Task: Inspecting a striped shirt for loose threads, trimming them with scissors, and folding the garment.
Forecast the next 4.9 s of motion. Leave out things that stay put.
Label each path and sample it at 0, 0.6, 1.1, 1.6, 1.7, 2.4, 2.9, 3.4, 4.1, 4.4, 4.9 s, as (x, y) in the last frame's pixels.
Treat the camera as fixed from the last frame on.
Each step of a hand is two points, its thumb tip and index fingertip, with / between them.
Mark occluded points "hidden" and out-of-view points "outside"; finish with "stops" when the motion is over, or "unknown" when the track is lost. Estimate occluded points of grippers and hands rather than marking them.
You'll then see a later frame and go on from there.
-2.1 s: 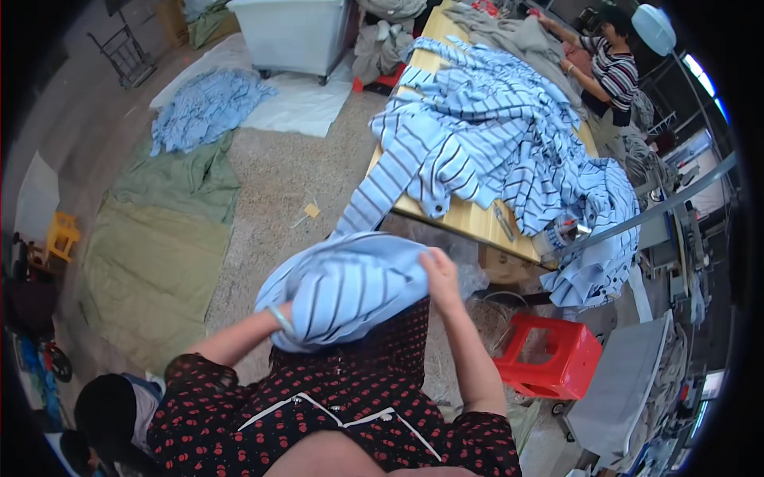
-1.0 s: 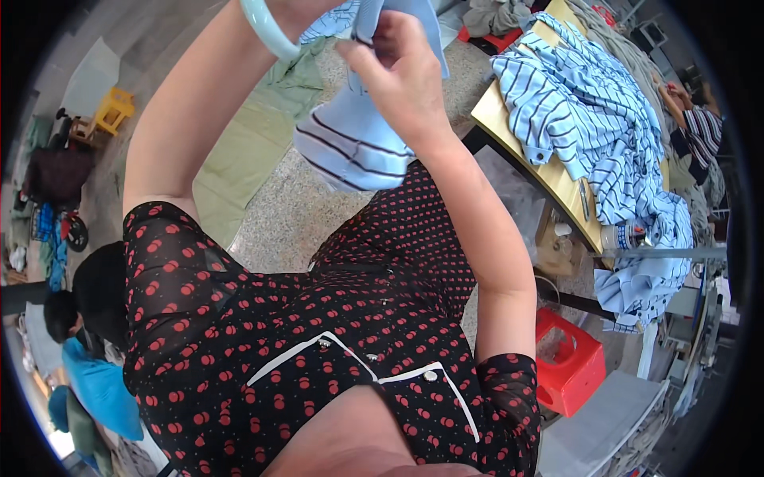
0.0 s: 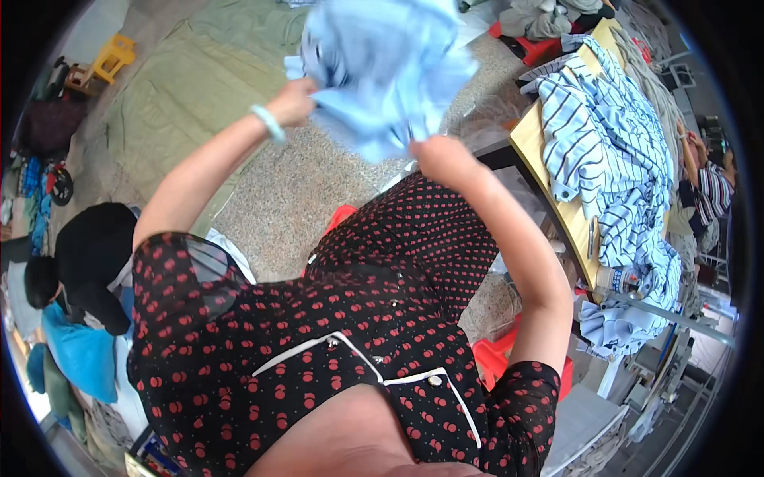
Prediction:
light blue striped shirt: (382, 72) (405, 110) (512, 230) (577, 344) (498, 284) (421, 227) (435, 250) (422, 235) (445, 257) (437, 245) (438, 244)
right hand: (432, 137)/(430, 136) (586, 77)/(571, 66) unknown

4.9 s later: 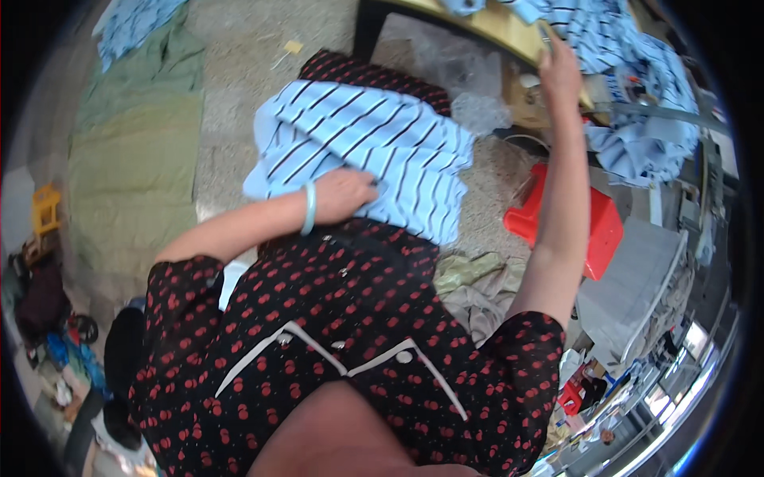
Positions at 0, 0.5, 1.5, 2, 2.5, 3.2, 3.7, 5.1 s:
light blue striped shirt: (364, 153) (367, 152) (372, 162) (373, 161) (372, 160) (382, 164) (383, 162) (392, 162)
small thread scissors: (547, 38) (545, 55) (475, 159) (365, 218) (419, 209) (460, 185) (433, 180) (436, 186)
left hand: (359, 199)/(361, 198) (360, 160)/(373, 150) (368, 178)/(388, 156) (364, 169)/(377, 167) (377, 195)/(372, 196) (407, 154)/(410, 154) (410, 158)/(414, 166) (407, 159)/(415, 165)
right hand: (547, 50)/(552, 38) (548, 53)/(548, 50) (444, 172)/(438, 152) (385, 218)/(369, 207) (413, 208)/(409, 198) (459, 187)/(451, 176) (424, 193)/(434, 174) (417, 188)/(428, 171)

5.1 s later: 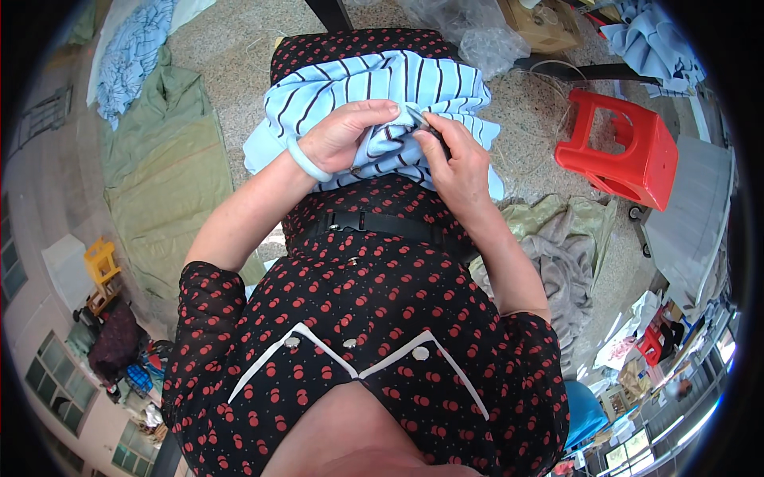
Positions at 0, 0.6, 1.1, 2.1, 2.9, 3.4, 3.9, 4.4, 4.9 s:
light blue striped shirt: (382, 119) (378, 120) (376, 121) (373, 125) (355, 125) (356, 125) (362, 124) (365, 123) (359, 127)
small thread scissors: (430, 131) (442, 125) (422, 125) (442, 117) (429, 87) (389, 97) (388, 97) (389, 104) (400, 90)
left hand: (396, 111)/(410, 115) (399, 112)/(409, 117) (397, 111)/(404, 119) (359, 119)/(376, 111) (355, 89)/(371, 94) (360, 93)/(374, 98) (362, 93)/(375, 98) (357, 94)/(369, 99) (343, 104)/(353, 104)
right hand: (419, 139)/(426, 118) (434, 135)/(438, 116) (429, 138)/(431, 114) (426, 131)/(431, 95) (417, 92)/(428, 67) (388, 109)/(395, 89) (384, 112)/(394, 90) (385, 114)/(394, 94) (390, 105)/(396, 63)

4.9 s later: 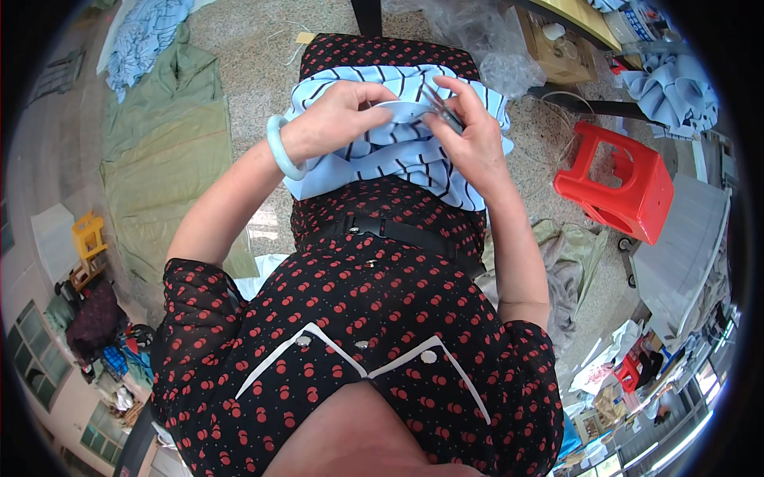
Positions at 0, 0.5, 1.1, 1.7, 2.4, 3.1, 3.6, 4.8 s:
light blue striped shirt: (396, 136) (383, 134) (383, 136) (388, 135) (366, 134) (366, 132) (369, 132) (349, 130)
small thread scissors: (443, 109) (456, 79) (398, 101) (401, 108) (408, 59) (363, 101) (381, 77) (364, 40)
left hand: (384, 111)/(392, 112) (362, 109)/(378, 111) (367, 98)/(372, 107) (366, 97)/(374, 104) (315, 101)/(331, 101) (322, 95)/(336, 98) (327, 97)/(339, 100) (286, 98)/(297, 97)
right hand: (431, 120)/(443, 82) (439, 91)/(448, 60) (399, 119)/(406, 96) (401, 117)/(406, 97) (399, 66)/(408, 40) (361, 116)/(364, 93) (370, 95)/(376, 69) (350, 54)/(363, 29)

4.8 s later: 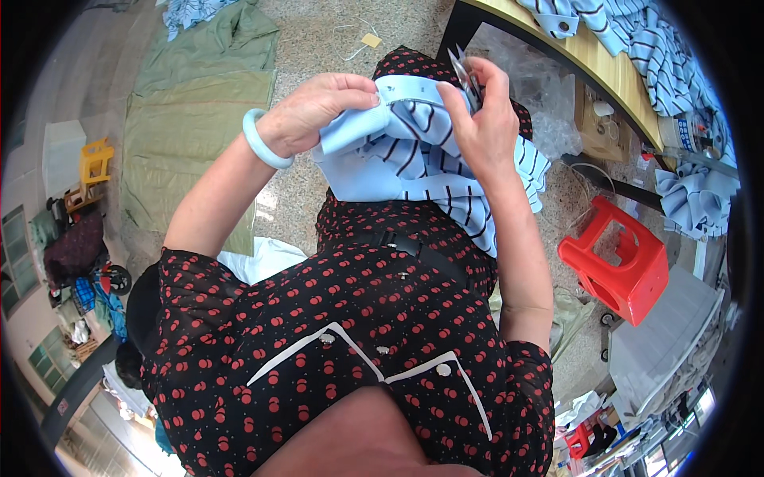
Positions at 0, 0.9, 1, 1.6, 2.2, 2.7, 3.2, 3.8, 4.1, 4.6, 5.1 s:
light blue striped shirt: (424, 155) (423, 153) (422, 153) (418, 159) (418, 160) (430, 154) (443, 152) (445, 165) (445, 163) (438, 156) (429, 155)
small thread scissors: (466, 78) (413, 101) (412, 99) (400, 112) (401, 111) (423, 109) (623, 76) (626, 85) (642, 106) hidden hidden
left hand: (377, 103)/(385, 104) (386, 98)/(392, 103) (389, 99)/(391, 105) (373, 112)/(373, 119) (377, 115)/(372, 122) (376, 111)/(376, 118) (337, 77)/(355, 68) (356, 159)/(348, 167) (338, 135)/(344, 144) (349, 122)/(348, 133) (367, 126)/(363, 132)
right hand: (449, 85)/(468, 66) (411, 117)/(423, 99) (409, 117)/(421, 99) (406, 126)/(410, 101) (409, 126)/(412, 105) (413, 119)/(420, 100) (617, 82)/(625, 76) (629, 91)/(630, 80) (646, 114)/(645, 105) (640, 109)/(643, 100) (411, 178)/(415, 177)

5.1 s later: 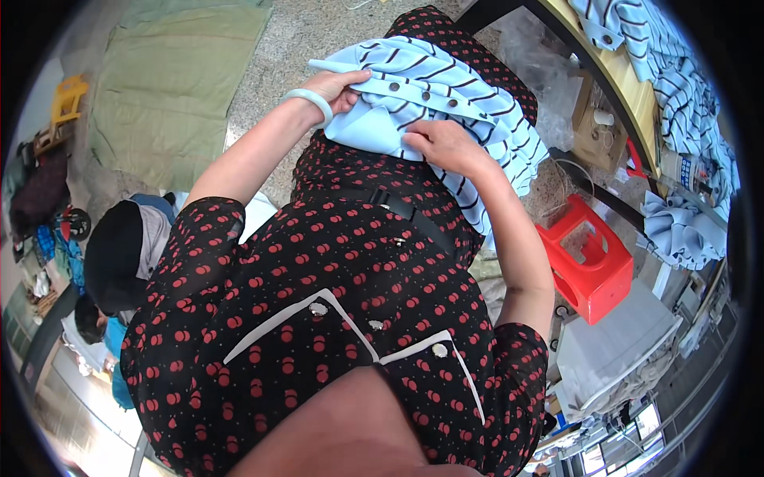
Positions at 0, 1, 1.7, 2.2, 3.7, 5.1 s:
light blue striped shirt: (430, 117) (430, 105) (432, 101) (434, 103) (434, 106) (416, 125)
left hand: (370, 73)/(363, 79) (358, 91)/(361, 100) (363, 99)/(367, 99) (355, 93)/(365, 93) (335, 93)/(326, 97) (295, 69)/(311, 71)
right hand: (407, 136)/(410, 136) (361, 124)/(360, 117) (368, 111)/(364, 104) (370, 106)/(367, 94) (356, 97)/(354, 87) (519, 171)/(514, 166)

